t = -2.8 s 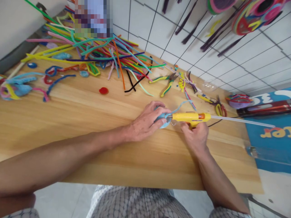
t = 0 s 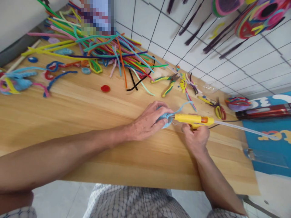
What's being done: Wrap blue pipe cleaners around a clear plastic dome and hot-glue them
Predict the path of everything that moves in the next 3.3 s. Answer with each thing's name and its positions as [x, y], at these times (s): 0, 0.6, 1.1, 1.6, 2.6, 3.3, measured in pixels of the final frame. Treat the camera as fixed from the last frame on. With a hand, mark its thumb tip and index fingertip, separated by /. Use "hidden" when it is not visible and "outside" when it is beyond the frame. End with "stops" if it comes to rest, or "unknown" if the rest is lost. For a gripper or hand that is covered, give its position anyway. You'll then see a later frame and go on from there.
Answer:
yellow hot glue gun: [195, 120] [194, 120] [235, 109] [215, 111] [221, 119] [221, 119]
left hand: [166, 120]/[173, 115] [166, 120]/[173, 115] [165, 120]/[171, 112] stops
right hand: [184, 122]/[185, 118] [182, 123]/[184, 120] [220, 111]/[220, 112] [210, 119]/[215, 117] [158, 215]/[155, 193] [171, 116]/[170, 117]

